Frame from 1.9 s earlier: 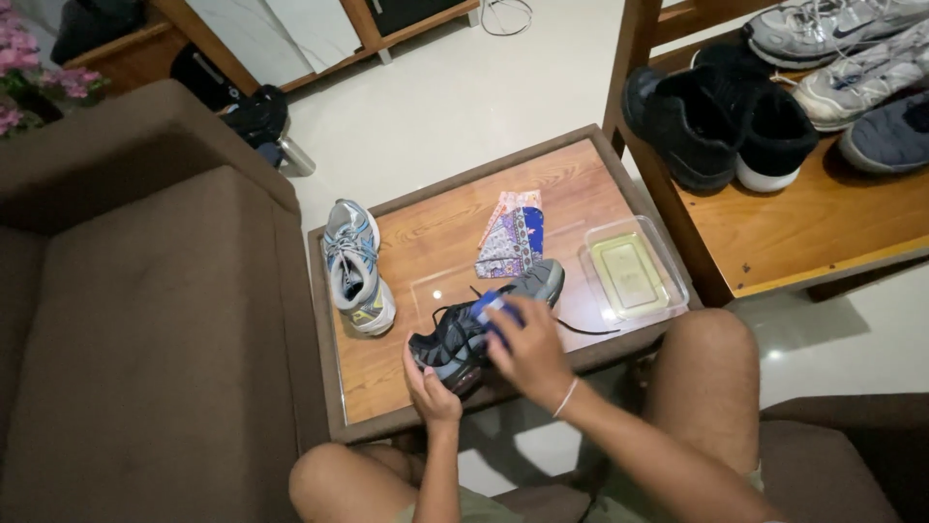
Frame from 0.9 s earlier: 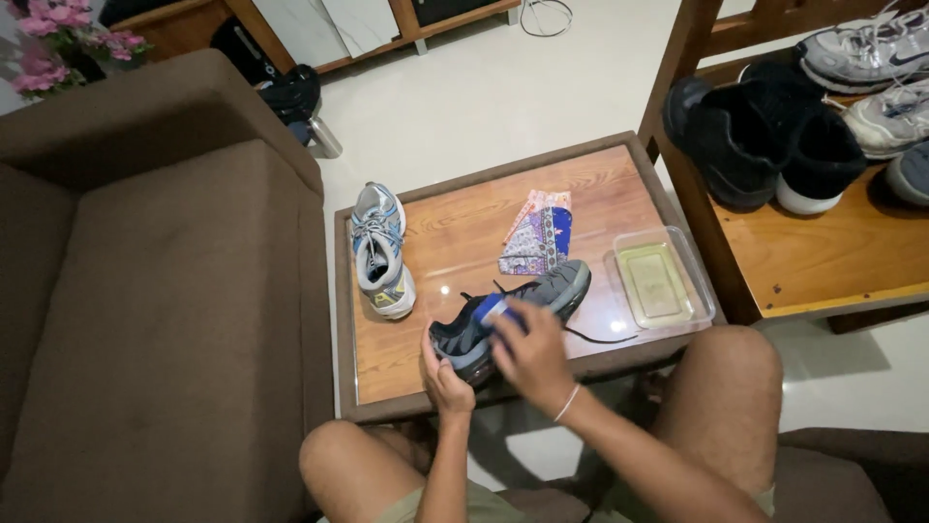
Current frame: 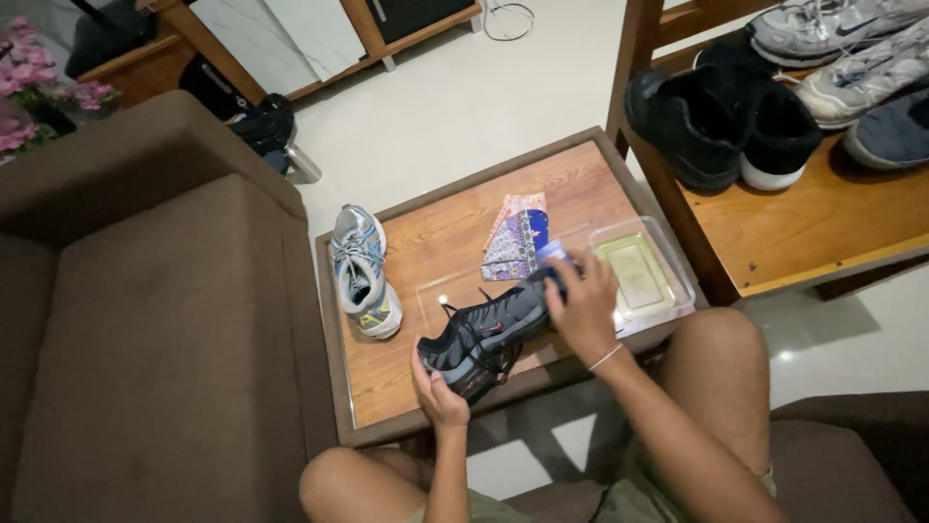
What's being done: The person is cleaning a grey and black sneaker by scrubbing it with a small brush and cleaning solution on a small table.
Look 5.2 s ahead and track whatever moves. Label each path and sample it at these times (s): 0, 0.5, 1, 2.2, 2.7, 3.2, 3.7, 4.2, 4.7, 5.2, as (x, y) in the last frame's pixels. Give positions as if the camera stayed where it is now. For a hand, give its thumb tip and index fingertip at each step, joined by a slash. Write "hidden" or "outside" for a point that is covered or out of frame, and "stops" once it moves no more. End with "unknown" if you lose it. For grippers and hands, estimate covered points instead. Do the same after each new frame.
small blue scrub brush: (556, 261) (633, 248) (570, 269) (512, 303) (540, 282) (543, 278) (525, 289) (559, 267) (620, 235) (613, 246)
left hand: (435, 375)/(416, 339) (439, 371)/(419, 342) (472, 370)/(430, 341) (449, 360)/(437, 345) stops
right hand: (549, 282)/(547, 262) (632, 264)/(638, 234) (568, 282)/(564, 252) (512, 324)/(501, 300) (535, 303)/(530, 282) (539, 300)/(530, 276) (523, 312)/(511, 291) (556, 290)/(552, 270) (619, 260)/(620, 228) (613, 263)/(617, 232)

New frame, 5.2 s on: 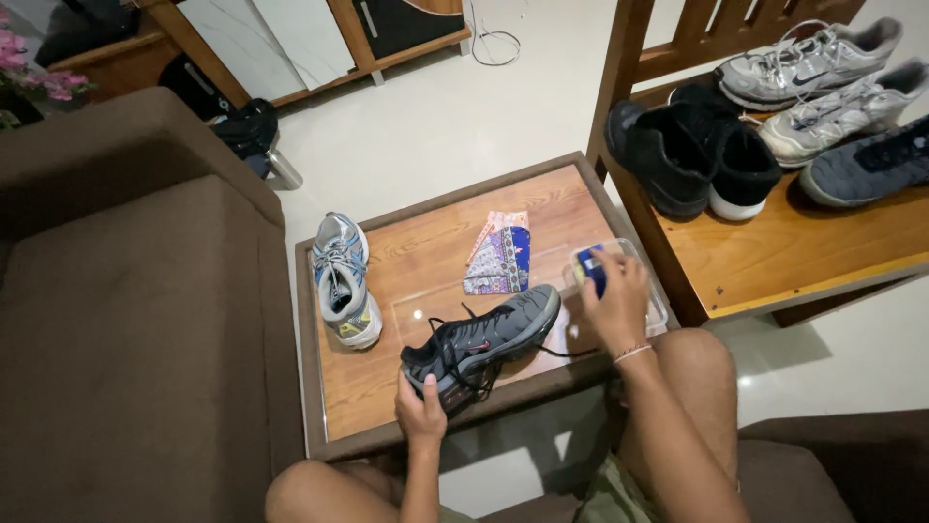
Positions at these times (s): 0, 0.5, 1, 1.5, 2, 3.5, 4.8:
grey and black sneaker: (482, 340) (476, 341) (484, 330) (483, 328) (470, 346) (480, 348) (460, 337)
small blue scrub brush: (591, 266) (516, 304) (442, 363) (453, 346) (475, 327) (602, 275) (516, 281)
left hand: (428, 377)/(414, 362) (427, 379)/(414, 362) (412, 382)/(409, 359) (411, 384)/(409, 360) (411, 385)/(406, 363) (431, 384)/(410, 361) (457, 394)/(414, 363)
right hand: (590, 282)/(595, 252) (516, 326)/(510, 300) (445, 379)/(433, 365) (458, 368)/(443, 351) (477, 350)/(469, 329) (597, 291)/(605, 264) (516, 300)/(506, 277)

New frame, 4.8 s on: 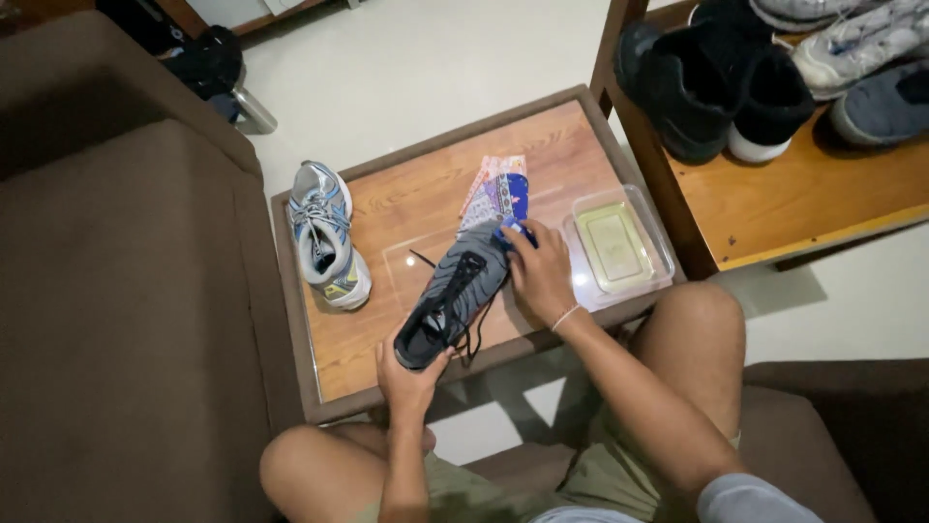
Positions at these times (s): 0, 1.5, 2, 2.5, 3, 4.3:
small blue scrub brush: (514, 232) (497, 267) (508, 248) (517, 238) (574, 217) (467, 315)
left hand: (453, 352)/(407, 321) (459, 352)/(418, 322) (460, 355)/(417, 323) (461, 353)/(416, 321) (457, 352)/(416, 330) (431, 332)/(384, 310)
right hand: (513, 253)/(503, 228) (500, 289)/(481, 272) (507, 272)/(494, 254) (517, 259)/(506, 237) (570, 237)/(566, 210) (467, 337)/(456, 314)

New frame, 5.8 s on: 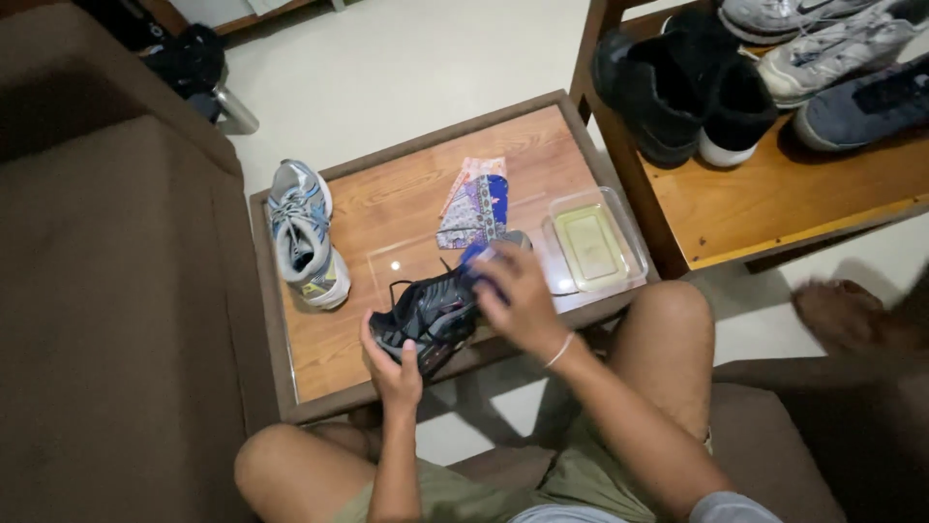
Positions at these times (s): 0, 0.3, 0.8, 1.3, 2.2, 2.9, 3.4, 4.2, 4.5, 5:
small blue scrub brush: (482, 263) (597, 217) (484, 272) (494, 259) (505, 249) (439, 303) (441, 305) (514, 235) (463, 280) (586, 211)
right hand: (481, 282)/(472, 264) (591, 235)/(605, 200) (484, 291)/(479, 266) (490, 278)/(486, 256) (505, 266)/(500, 240) (442, 328)/(427, 305) (444, 329)/(428, 307) (508, 253)/(505, 227) (467, 299)/(447, 281) (586, 227)/(587, 196)

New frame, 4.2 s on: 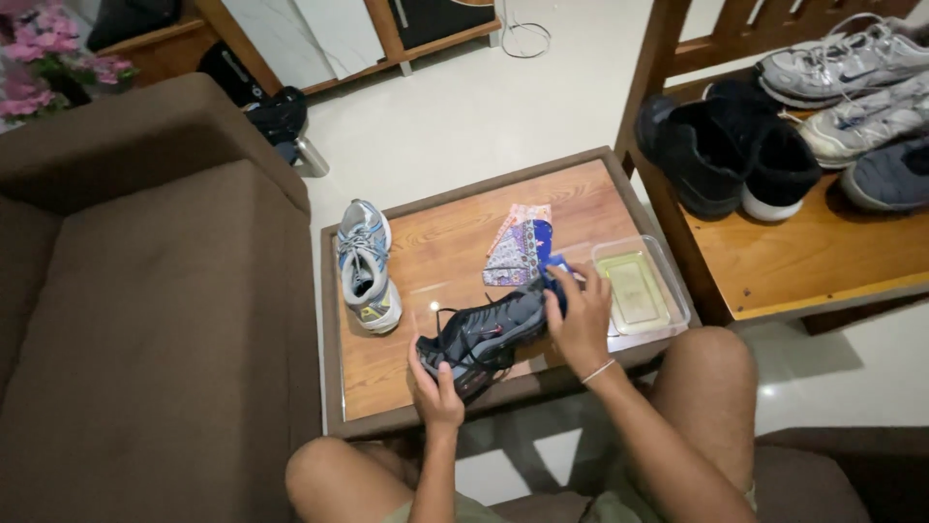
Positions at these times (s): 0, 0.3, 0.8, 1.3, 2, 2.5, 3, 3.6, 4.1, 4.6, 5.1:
small blue scrub brush: (557, 275) (507, 313) (628, 257) (507, 319) (514, 297) (535, 290) (551, 284) (633, 244) (589, 260) (505, 302) (515, 298)
right hand: (551, 292)/(549, 267) (510, 332)/(493, 313) (628, 272)/(630, 243) (509, 347)/(493, 322) (514, 321)/(499, 296) (533, 313)/(519, 286) (545, 306)/(535, 279) (625, 264)/(628, 234) (586, 277)/(582, 246) (506, 320)/(491, 300) (516, 314)/(504, 294)

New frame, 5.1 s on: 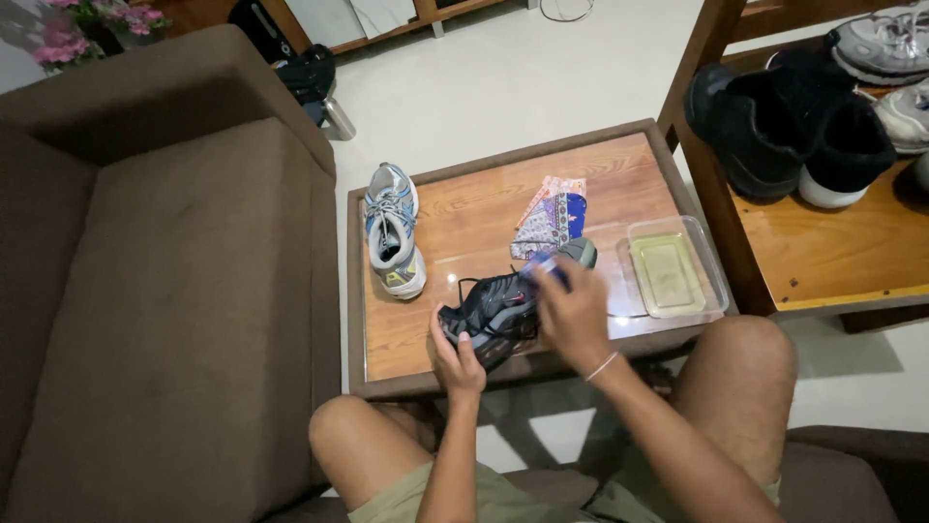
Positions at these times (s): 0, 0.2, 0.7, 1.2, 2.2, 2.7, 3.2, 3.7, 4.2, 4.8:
grey and black sneaker: (508, 301) (510, 302) (510, 304) (511, 303) (511, 304) (512, 304) (515, 304) (520, 303) (520, 313) (525, 315)
small blue scrub brush: (544, 272) (532, 284) (549, 272) (563, 263) (562, 266) (550, 280) (558, 279) (649, 253) (535, 296) (555, 289)
left hand: (461, 336)/(440, 306) (463, 334)/(441, 304) (464, 338)/(442, 305) (464, 337)/(441, 306) (465, 340)/(441, 307) (464, 340)/(442, 306) (466, 343)/(444, 310) (465, 344)/(443, 310) (478, 355)/(447, 316) (478, 355)/(451, 314)
right hand: (544, 288)/(533, 267) (527, 308)/(518, 286) (541, 291)/(535, 271) (558, 284)/(550, 263) (558, 287)/(547, 269) (546, 301)/(533, 281) (551, 300)/(540, 278) (646, 269)/(652, 243) (537, 322)/(518, 298) (554, 309)/(537, 291)

